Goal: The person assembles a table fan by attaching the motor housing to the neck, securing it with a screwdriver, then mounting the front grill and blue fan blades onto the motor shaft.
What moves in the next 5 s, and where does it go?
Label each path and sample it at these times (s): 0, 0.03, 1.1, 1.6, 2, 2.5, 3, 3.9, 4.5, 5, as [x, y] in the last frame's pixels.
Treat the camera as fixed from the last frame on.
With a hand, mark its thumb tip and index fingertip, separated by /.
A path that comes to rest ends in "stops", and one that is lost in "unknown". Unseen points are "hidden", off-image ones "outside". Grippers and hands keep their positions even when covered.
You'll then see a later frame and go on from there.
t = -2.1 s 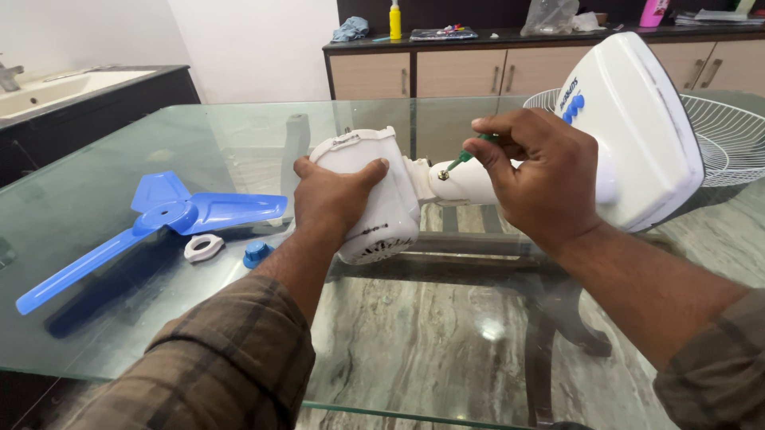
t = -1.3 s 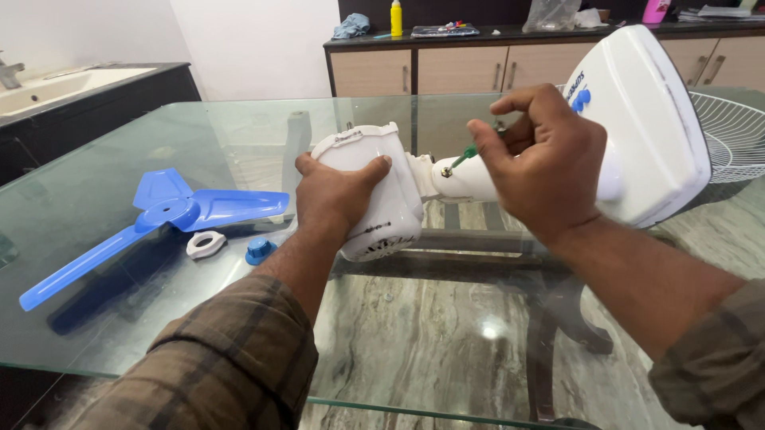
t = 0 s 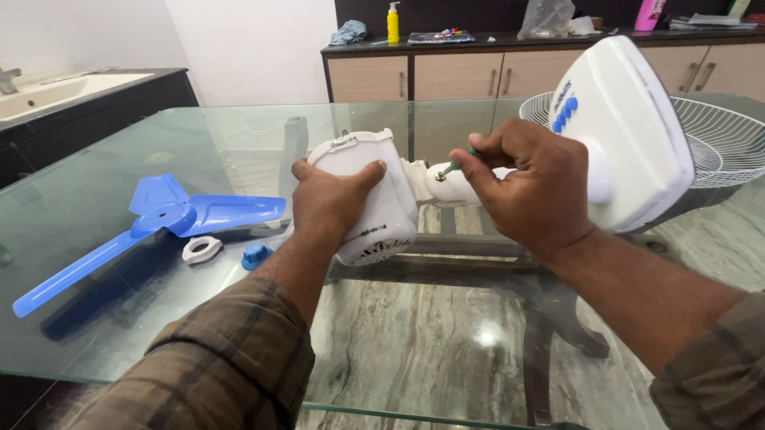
green screwdriver: [455, 165] [454, 164] [462, 162] [455, 160] [466, 152] [458, 158] [456, 156] [456, 153] [455, 155] [468, 151]
right hand: [456, 155]/[481, 156] [455, 156]/[482, 156] [459, 149]/[477, 142] [462, 152]/[469, 140] [470, 133]/[484, 122] [465, 145]/[486, 142] [465, 154]/[470, 140] [465, 139]/[474, 129] [470, 149]/[473, 138] [476, 135]/[498, 115]

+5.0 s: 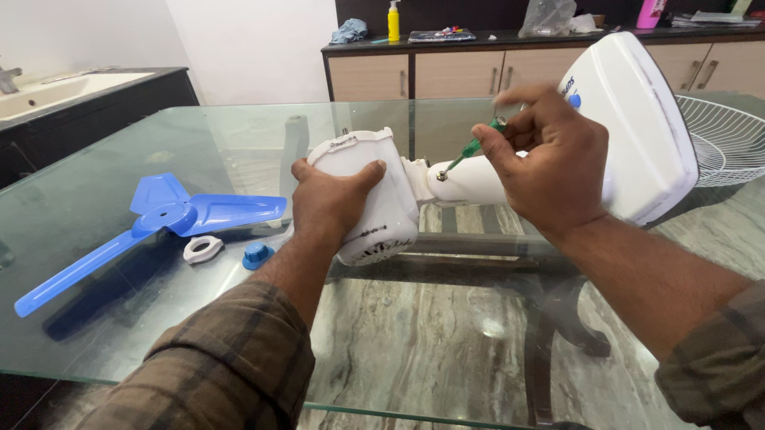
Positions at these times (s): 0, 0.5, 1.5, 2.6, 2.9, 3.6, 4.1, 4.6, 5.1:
white table fan body (motor housing, neck and base): [484, 183] [471, 188] [465, 189] [480, 182] [479, 183] [460, 191] [476, 183] stops
green screwdriver: [471, 148] [456, 160] [466, 163] stops
right hand: [479, 131]/[501, 112] [460, 152]/[491, 155] [453, 167]/[483, 159] [459, 140]/[493, 130] [457, 142]/[481, 125] [440, 163]/[474, 141] [473, 151]/[477, 129] [460, 151]/[476, 128] [462, 137]/[493, 139]

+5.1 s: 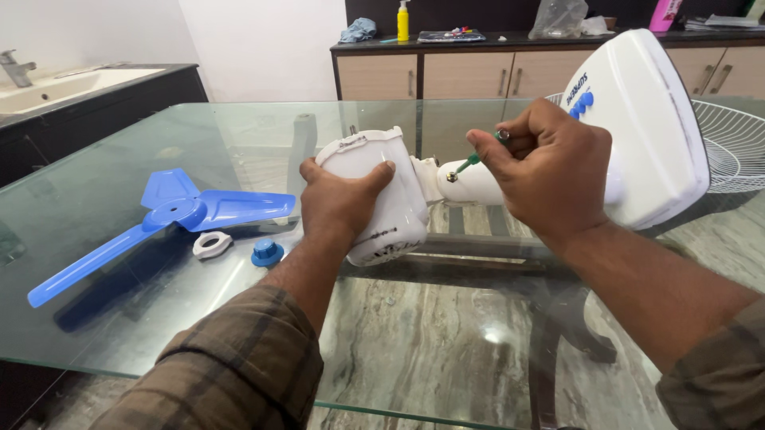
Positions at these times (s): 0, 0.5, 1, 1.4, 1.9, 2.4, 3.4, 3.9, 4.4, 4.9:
white table fan body (motor housing, neck and base): [488, 185] [484, 181] [493, 179] [511, 171] [508, 171] [512, 164] [498, 166] stops
green screwdriver: [473, 158] [475, 152] [490, 151] [603, 195] [628, 277] [616, 276] [610, 274] [610, 276] [611, 284] [613, 290]
left hand: [387, 170]/[305, 167] [387, 166]/[302, 164] [386, 164]/[303, 163] [377, 157]/[311, 170] [374, 156]/[313, 176] [390, 166]/[307, 142] [385, 192]/[279, 152] [431, 187]/[421, 135] [427, 179]/[413, 146] [429, 179]/[410, 148]
right hand: [470, 135]/[501, 138] [481, 135]/[487, 115] [496, 128]/[525, 134] [586, 184]/[587, 196] [608, 186]/[650, 188] [601, 203]/[630, 199] [586, 201]/[621, 201] [585, 199]/[620, 198] [589, 197]/[621, 191] [591, 202]/[625, 197]

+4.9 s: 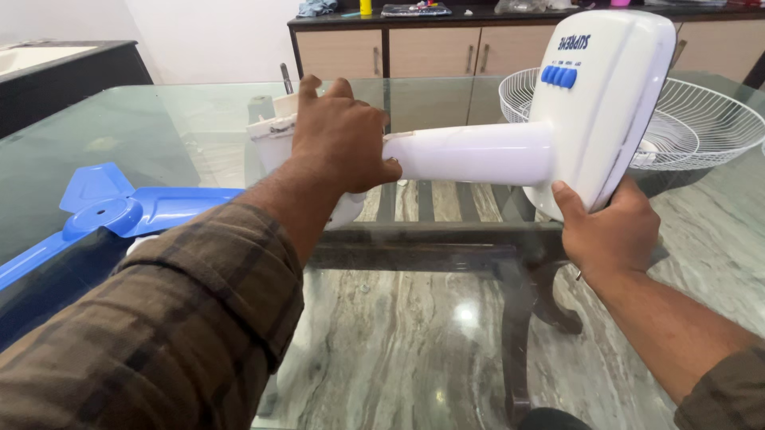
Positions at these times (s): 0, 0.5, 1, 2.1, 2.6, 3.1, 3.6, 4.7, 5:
green screwdriver: [578, 275] [576, 276] hidden [466, 218] [421, 217] [420, 225] [427, 222] stops
left hand: [394, 169]/[373, 136] [393, 172]/[375, 138] [375, 193]/[389, 133] [331, 220]/[251, 194] [335, 232]/[253, 190] [338, 240]/[256, 186] [355, 226]/[236, 191] [362, 225]/[258, 185] [362, 224]/[256, 185]
right hand: [557, 188]/[589, 182] [555, 189]/[588, 186] [553, 190]/[588, 186] [476, 210]/[483, 207] [441, 218]/[448, 218] [426, 229]/[429, 229] [436, 222]/[437, 221] [428, 225]/[420, 226] [431, 224]/[421, 226]

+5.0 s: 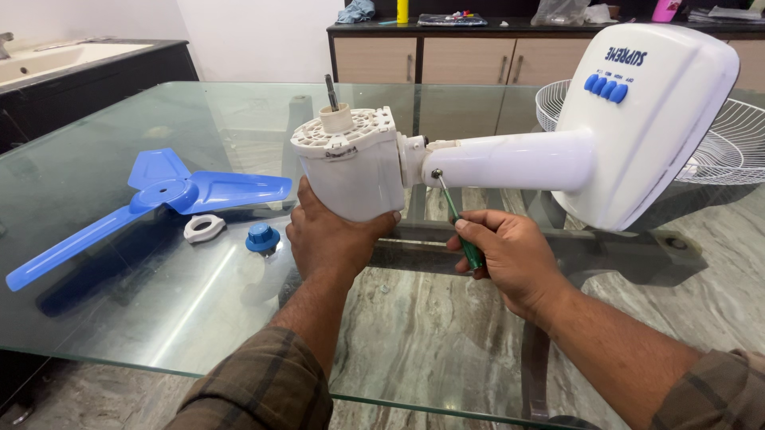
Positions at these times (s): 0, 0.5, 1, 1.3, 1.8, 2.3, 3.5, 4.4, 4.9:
green screwdriver: [459, 223] [459, 225] [450, 220] [449, 216] [449, 218] [456, 219] [459, 222] [463, 221] [460, 200]
right hand: [462, 224]/[452, 226] [459, 223]/[449, 227] [458, 215]/[435, 222] [461, 192]/[443, 214] [451, 204]/[438, 216] [459, 198]/[443, 214] [451, 200]/[446, 215] [458, 198]/[455, 212] [464, 192]/[453, 212]

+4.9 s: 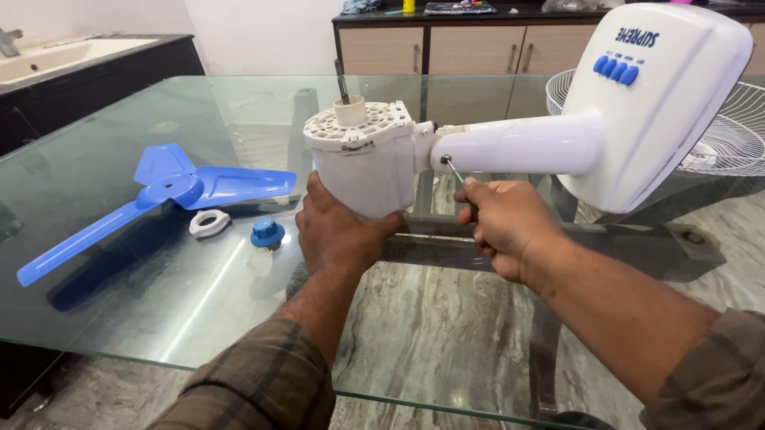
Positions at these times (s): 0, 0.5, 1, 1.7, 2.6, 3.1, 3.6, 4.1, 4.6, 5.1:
white table fan body (motor housing, neck and base): [512, 146] [511, 146] [511, 147] [510, 145] [510, 147] [503, 147] [500, 145] [488, 140] [487, 139] [478, 137]
green screwdriver: [465, 189] [461, 181] [463, 200] [460, 207] [562, 185] [692, 166] [656, 185] [622, 184] [608, 187] [595, 182]
right hand: [470, 181]/[458, 201] [459, 186]/[463, 204] [460, 178]/[452, 190] [452, 183]/[444, 199] [528, 175]/[534, 198] [621, 179]/[671, 184] [608, 186]/[640, 195] [577, 195]/[604, 201] [566, 201]/[596, 209] [565, 194]/[585, 199]

